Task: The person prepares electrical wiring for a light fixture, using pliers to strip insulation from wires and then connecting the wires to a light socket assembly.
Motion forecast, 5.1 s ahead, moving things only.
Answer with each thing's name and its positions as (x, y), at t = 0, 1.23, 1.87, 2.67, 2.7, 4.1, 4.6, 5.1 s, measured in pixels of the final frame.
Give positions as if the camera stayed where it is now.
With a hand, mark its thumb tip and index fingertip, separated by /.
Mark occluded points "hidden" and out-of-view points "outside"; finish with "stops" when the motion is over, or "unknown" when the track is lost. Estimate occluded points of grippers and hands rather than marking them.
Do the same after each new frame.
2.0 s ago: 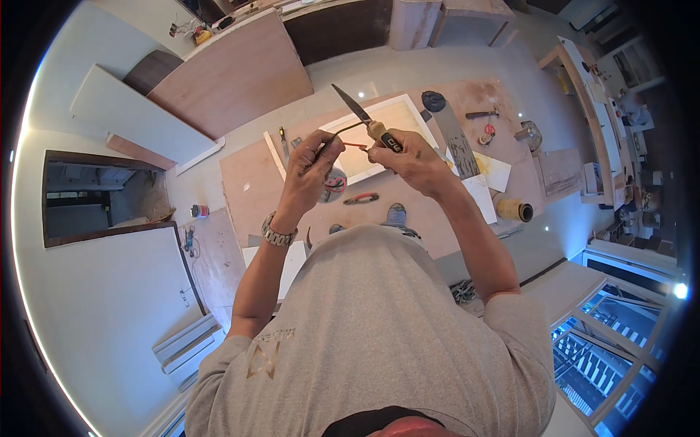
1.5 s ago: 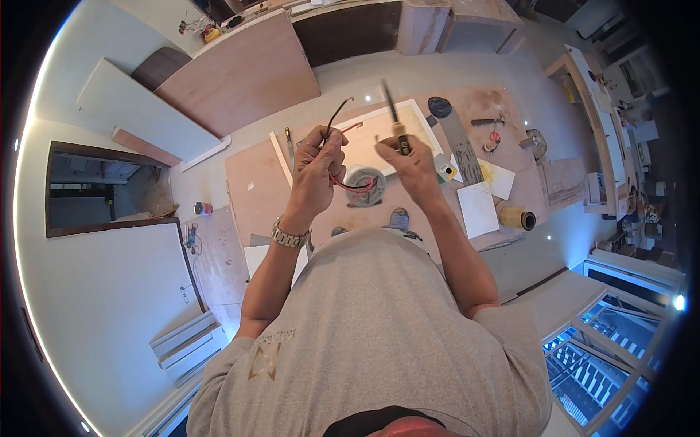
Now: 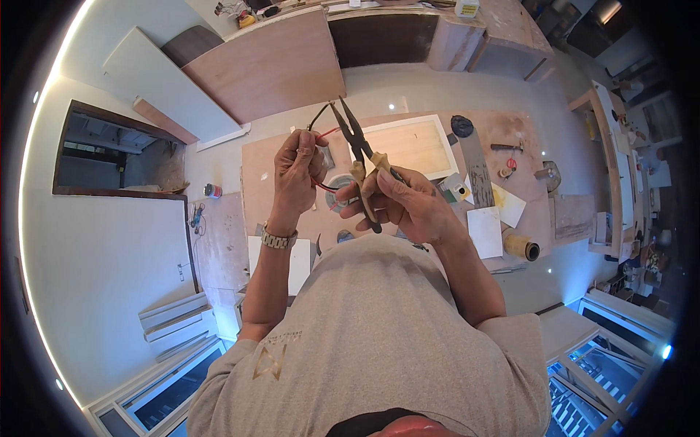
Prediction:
long-nose pliers with yellow and black handles: (365, 160) (362, 182) (314, 152) (358, 152) (361, 151) (218, 194) (185, 194) (207, 177)
white light socket with bulb and red and black wires: (341, 191) (341, 183) (289, 150) (333, 184) (331, 186) (270, 241) (218, 275) (108, 313)
left hand: (303, 134)/(323, 144) (305, 131)/(323, 139) (272, 137)/(285, 135) (303, 149)/(314, 147) (308, 148)/(319, 147) (217, 233)/(219, 219) (149, 289)/(158, 279) unknown
right hand: (386, 169)/(363, 190) (374, 204)/(361, 217) (311, 175)/(322, 168) (332, 171)/(330, 167) (339, 169)/(337, 166) (231, 221)/(235, 220) (195, 220)/(192, 216) (215, 202)/(216, 203)

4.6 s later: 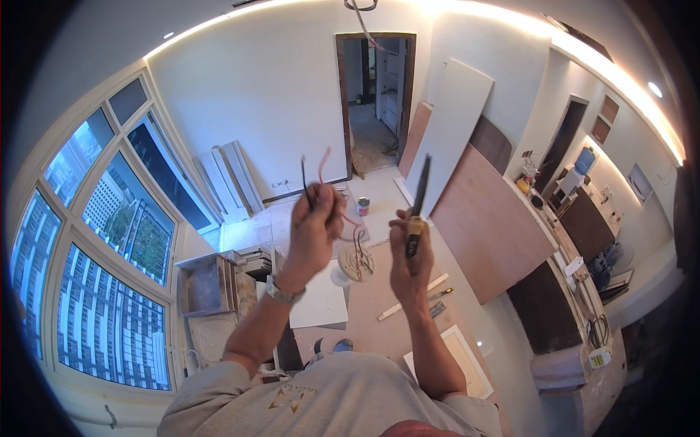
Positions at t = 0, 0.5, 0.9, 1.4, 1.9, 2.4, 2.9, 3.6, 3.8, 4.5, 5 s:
long-nose pliers with yellow and black handles: (417, 215) (433, 232) (418, 220) (411, 135) (416, 117) (425, 114) (442, 88) (468, 144) (467, 139) (491, 124) (474, 90)
white light socket with bulb and red and black wires: (354, 262) (312, 145) (325, 143) (344, 140) (343, 138) (348, 143) (347, 144) (346, 143) (353, 147) (296, 99) (339, 100)
left hand: (326, 186)/(336, 197) (330, 16)/(332, 31) (368, 6)/(373, 12) (391, 11)/(386, 15) (395, 10)/(387, 18) (406, 15)/(397, 21) (416, 19)/(405, 29) (398, 16)/(387, 21) (397, 15)/(387, 22) outside outside
right hand: (396, 230)/(396, 224) (414, 246)/(409, 244) (408, 242)/(398, 236) (388, 152)/(386, 162) (392, 128)/(393, 151) (403, 123)/(413, 153) (461, 119)/(472, 114) (466, 155)/(450, 160) (461, 149)/(447, 152) (483, 135)/(476, 148) (458, 105)/(468, 101)

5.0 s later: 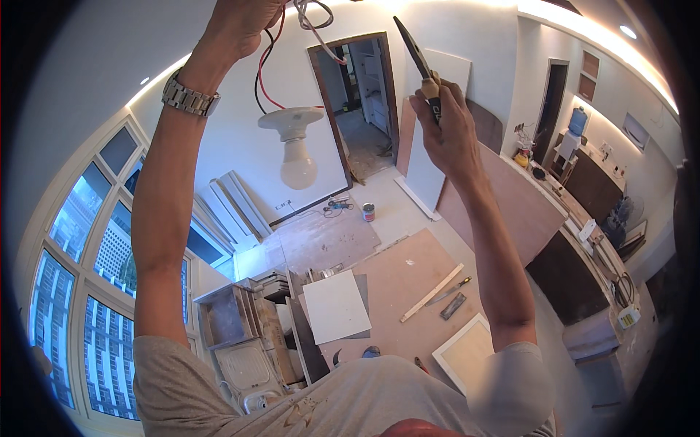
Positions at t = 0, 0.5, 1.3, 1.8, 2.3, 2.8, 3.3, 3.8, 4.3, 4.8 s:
long-nose pliers with yellow and black handles: (429, 80) (406, 65) (421, 33) (449, 38) (474, 43) (466, 202) (439, 226) (379, 198) (433, 200) (458, 163)
white light socket with bulb and red and black wires: (292, 125) (272, 129) (290, 129) (291, 128) (285, 132) (290, 147) (280, 246) (335, 282) (384, 283) (356, 226)
left hand: outside outside outside outside outside outside (242, 109)/(274, 103) (322, 188)/(355, 170) (357, 212)/(360, 208) (340, 151)/(343, 146)
right hand: (415, 99)/(426, 92) (392, 84)/(411, 93) (416, 48)/(442, 59) (434, 22)/(446, 15) (472, 70)/(482, 70) (458, 215)/(452, 215) (423, 242)/(420, 237) (346, 221)/(344, 216) (404, 212)/(402, 206) (429, 176)/(429, 163)

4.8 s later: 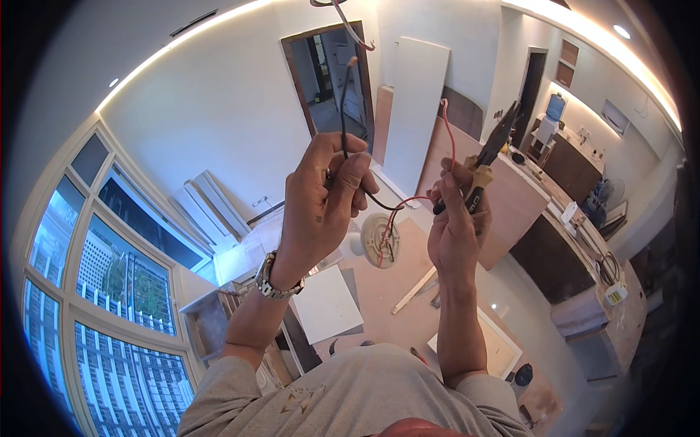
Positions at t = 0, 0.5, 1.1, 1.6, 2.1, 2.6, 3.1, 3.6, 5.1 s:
long-nose pliers with yellow and black handles: (482, 166) (499, 161) (503, 130) (462, 90) (445, 52) (400, 34) (386, 28) (387, 35) (484, 97)
white light socket with bulb and red and black wires: (378, 240) (379, 234) (423, 224) (397, 204) (385, 174) (363, 164) (358, 163) (359, 168) (396, 210)
left hand: (363, 157)/(361, 149) (361, 108)/(373, 119) (357, 131)/(375, 138) (328, 144)/(342, 146) (291, 153)/(305, 151) (270, 160)/(289, 156) (266, 159)/(284, 156) (264, 156)/(281, 150) (335, 155)/(345, 151)
right hand: (452, 180)/(449, 165) (470, 172)/(468, 156) (479, 143)/(471, 131) (451, 109)/(437, 97) (427, 67)/(417, 55) (388, 45)/(379, 35) (378, 40)/(367, 32) (379, 51)/(367, 45) (469, 113)/(456, 107)

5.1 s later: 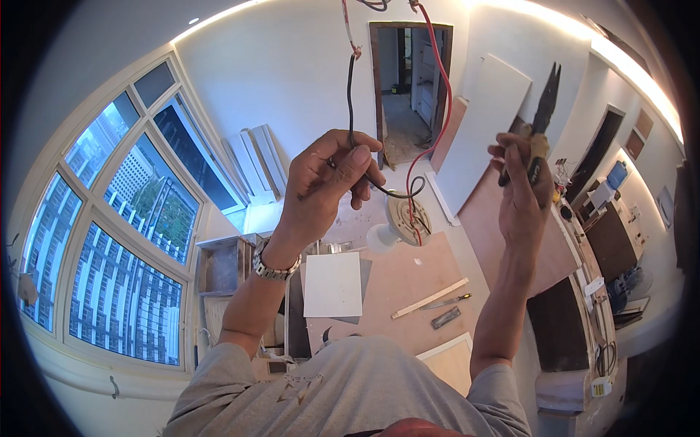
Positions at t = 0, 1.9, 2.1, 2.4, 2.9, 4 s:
long-nose pliers with yellow and black handles: (536, 138) (373, 422) (365, 432) outside outside hidden
left hand: (361, 150)/(376, 150) (465, 411)/(469, 411) outside unknown
right hand: (516, 150)/(506, 139) (368, 413)/(364, 414) (361, 424)/(357, 426) (356, 430)/(355, 430) outside unknown

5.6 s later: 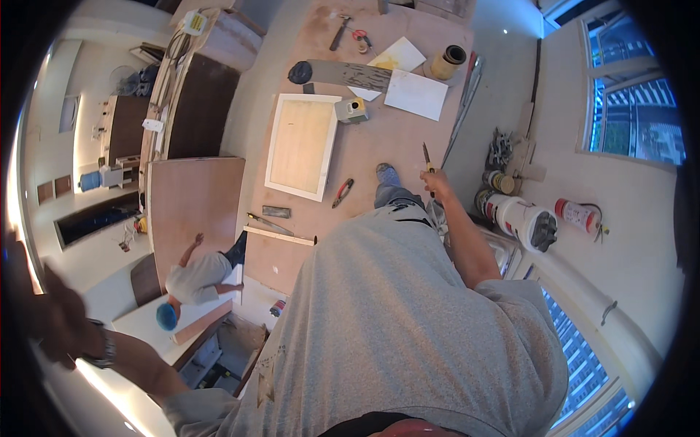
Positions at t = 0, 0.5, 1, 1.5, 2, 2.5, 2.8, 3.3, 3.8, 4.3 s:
long-nose pliers with yellow and black handles: (430, 167) (447, 205) (422, 176) (428, 187) (437, 197) (435, 203) (433, 206) (439, 225) (438, 252) (453, 234)
left hand: (64, 237)/(54, 217) (188, 193)/(181, 178) unknown
right hand: (419, 172)/(422, 177) (431, 210)/(433, 210) (414, 186)/(413, 188) (416, 194)/(416, 192) (425, 204)/(424, 206) (423, 204)/(424, 202) (427, 211)/(427, 212) (425, 236)/(428, 229) (430, 255)/(434, 255) (443, 236)/(438, 238)

